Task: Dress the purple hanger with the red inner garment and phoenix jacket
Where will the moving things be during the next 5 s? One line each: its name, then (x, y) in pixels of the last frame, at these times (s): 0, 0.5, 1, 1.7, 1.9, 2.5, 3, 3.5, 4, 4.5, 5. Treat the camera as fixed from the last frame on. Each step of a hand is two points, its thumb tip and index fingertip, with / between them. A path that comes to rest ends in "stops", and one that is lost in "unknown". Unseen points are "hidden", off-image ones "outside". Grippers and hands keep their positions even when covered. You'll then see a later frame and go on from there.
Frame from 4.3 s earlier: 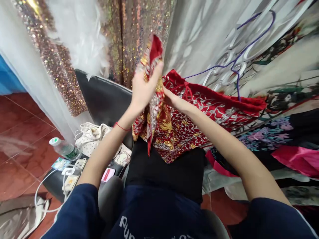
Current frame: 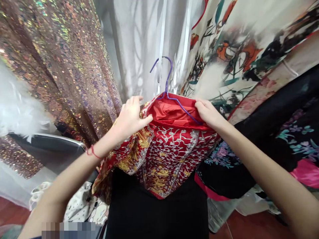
red and gold phoenix jacket: (131, 149) (125, 135) (115, 118) (133, 131) (137, 128) (154, 134) (162, 138) (169, 136) (166, 137) (162, 137) (167, 134)
red embroidered inner garment with drawstring: (172, 156) (172, 156) (172, 156) (172, 156) (172, 156) (178, 156) (155, 181) stops
left hand: (150, 116)/(148, 104) (144, 139)/(124, 135) (111, 120)/(111, 117) (120, 124)/(122, 137) (170, 132)/(163, 123) (196, 120)/(194, 118) (184, 147)/(185, 145) (157, 123)/(156, 128) (140, 155)/(138, 158) (164, 158)/(161, 161) (167, 147)/(168, 148)
right hand: (192, 104)/(192, 109) (186, 109)/(182, 112) (188, 121)/(184, 120) (225, 113)/(226, 111) (223, 117)/(229, 119) (233, 122)/(230, 127) (208, 121)/(203, 120) (203, 114)/(206, 122) (163, 144)/(168, 138) (165, 120)/(166, 111) (169, 118)/(169, 110)

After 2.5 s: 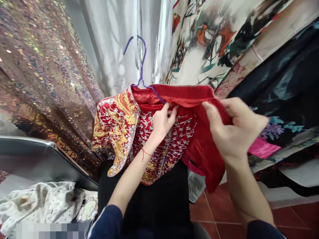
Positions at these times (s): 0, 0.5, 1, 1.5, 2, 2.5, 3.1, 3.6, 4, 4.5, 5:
red and gold phoenix jacket: (135, 126) (144, 130) (150, 127) (149, 129) (145, 129) (150, 126) (150, 128) (152, 126) stops
red embroidered inner garment with drawstring: (162, 146) (141, 173) stops
left hand: (175, 109)/(174, 108) (165, 136)/(167, 135) (138, 115)/(139, 120) (125, 149)/(123, 153) (149, 149)/(145, 152) (152, 139)/(152, 140) (136, 160)/(136, 162) (141, 165)/(141, 162) (142, 165)/(141, 162) (142, 165)/(141, 165) (142, 163)/(139, 160)
right hand: (205, 108)/(203, 114) (185, 109)/(181, 109) (180, 103)/(184, 111) (146, 136)/(149, 129) (147, 112)/(148, 102) (150, 109)/(149, 100) (146, 161)/(147, 163) (146, 162)/(147, 165) (146, 162)/(146, 165) (144, 164)/(148, 169) (142, 167)/(146, 171)

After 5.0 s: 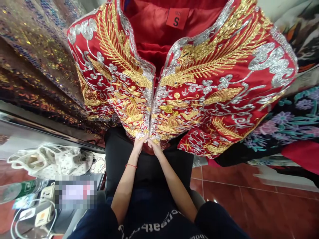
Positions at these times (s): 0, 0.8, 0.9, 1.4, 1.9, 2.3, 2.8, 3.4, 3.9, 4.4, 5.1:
red and gold phoenix jacket: (164, 90) (166, 89) (166, 89) (163, 88) (163, 89) (162, 90) (163, 94) (161, 93) (161, 97) (159, 101) (162, 99)
left hand: (148, 135)/(145, 131) (148, 136)/(146, 133) (148, 136)/(146, 133) (148, 137)/(148, 136) (148, 137)/(147, 135) (148, 137)/(146, 138) (147, 137)/(146, 137) (151, 136)/(148, 140) (151, 119)/(149, 122) (149, 125)/(146, 129) (144, 80)/(147, 58)
right hand: (148, 139)/(152, 142) (149, 138)/(152, 138) (149, 138)/(152, 138) (149, 139)/(153, 137) (148, 135)/(148, 135) (145, 139)/(146, 141) (146, 138)/(148, 142) (149, 114)/(145, 119) (151, 121)/(147, 124) (148, 113)/(147, 117) (149, 78)/(147, 90)

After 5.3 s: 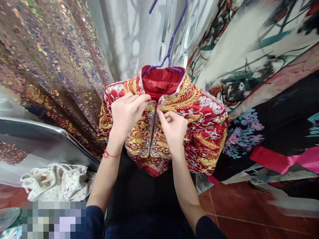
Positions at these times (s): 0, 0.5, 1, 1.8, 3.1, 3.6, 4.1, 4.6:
red and gold phoenix jacket: (159, 118) (161, 118) (158, 122) (156, 120) (160, 130) (162, 122) (162, 117) (161, 115)
red embroidered inner garment with drawstring: (152, 166) (152, 166) (155, 160) (151, 156) (155, 170) stops
left hand: (147, 101)/(148, 98) (126, 84)/(126, 85) (123, 92)/(119, 105) (124, 89)/(122, 99) (127, 102)/(124, 111) (152, 138)/(145, 137) (153, 148)/(151, 153) (150, 148)/(146, 155)
right hand: (160, 110)/(162, 124) (209, 88)/(207, 91) (201, 96)/(206, 109) (198, 92)/(196, 102) (161, 114)/(162, 126) (152, 148)/(156, 154) (154, 153)/(157, 158) (149, 154)/(150, 156)

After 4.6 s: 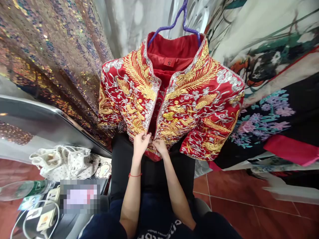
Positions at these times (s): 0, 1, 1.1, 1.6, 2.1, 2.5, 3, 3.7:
red and gold phoenix jacket: (164, 100) (172, 107) (175, 108) (198, 123) (206, 128) (207, 139) (219, 159) (202, 234)
red embroidered inner garment with drawstring: (153, 153) (153, 153) (153, 153) (143, 119) (145, 125) (146, 125) (161, 137) (161, 137)
purple wire hanger: (184, 7) (184, 7) (184, 7) (180, 8) (177, 4) (176, 18) stops
left hand: (151, 133)/(147, 140) (151, 108)/(129, 98) (147, 105)/(122, 95) (113, 70)/(102, 67) (111, 73)/(100, 73) (115, 92)/(93, 80) (183, 148)/(182, 118) outside/(194, 205)
right hand: (150, 139)/(151, 142) (186, 68)/(189, 67) (186, 68)/(189, 67) (195, 74)/(188, 75) outside/(299, 61) (219, 81)/(217, 77) (268, 112)/(245, 111) outside

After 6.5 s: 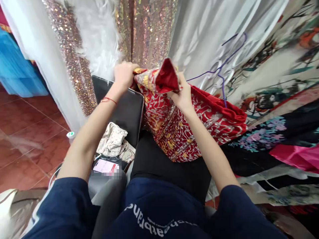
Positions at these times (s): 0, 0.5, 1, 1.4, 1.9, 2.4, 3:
red and gold phoenix jacket: (157, 96) (124, 95) (125, 99) (120, 96) stops
red embroidered inner garment with drawstring: (202, 126) (202, 126) (202, 126) (192, 130) (195, 122) (209, 121) (201, 125)
left hand: (136, 72)/(138, 72) (105, 104)/(105, 84) (128, 104)/(130, 88) (181, 94)/(179, 84) (188, 80)/(179, 86) (195, 90)/(184, 96) (194, 92)/(183, 97)
right hand: (165, 88)/(166, 76) (126, 120)/(121, 115) (133, 131)/(131, 133) (186, 110)/(183, 103) (214, 109)/(213, 99) (200, 121)/(191, 131) (258, 159)/(247, 167)

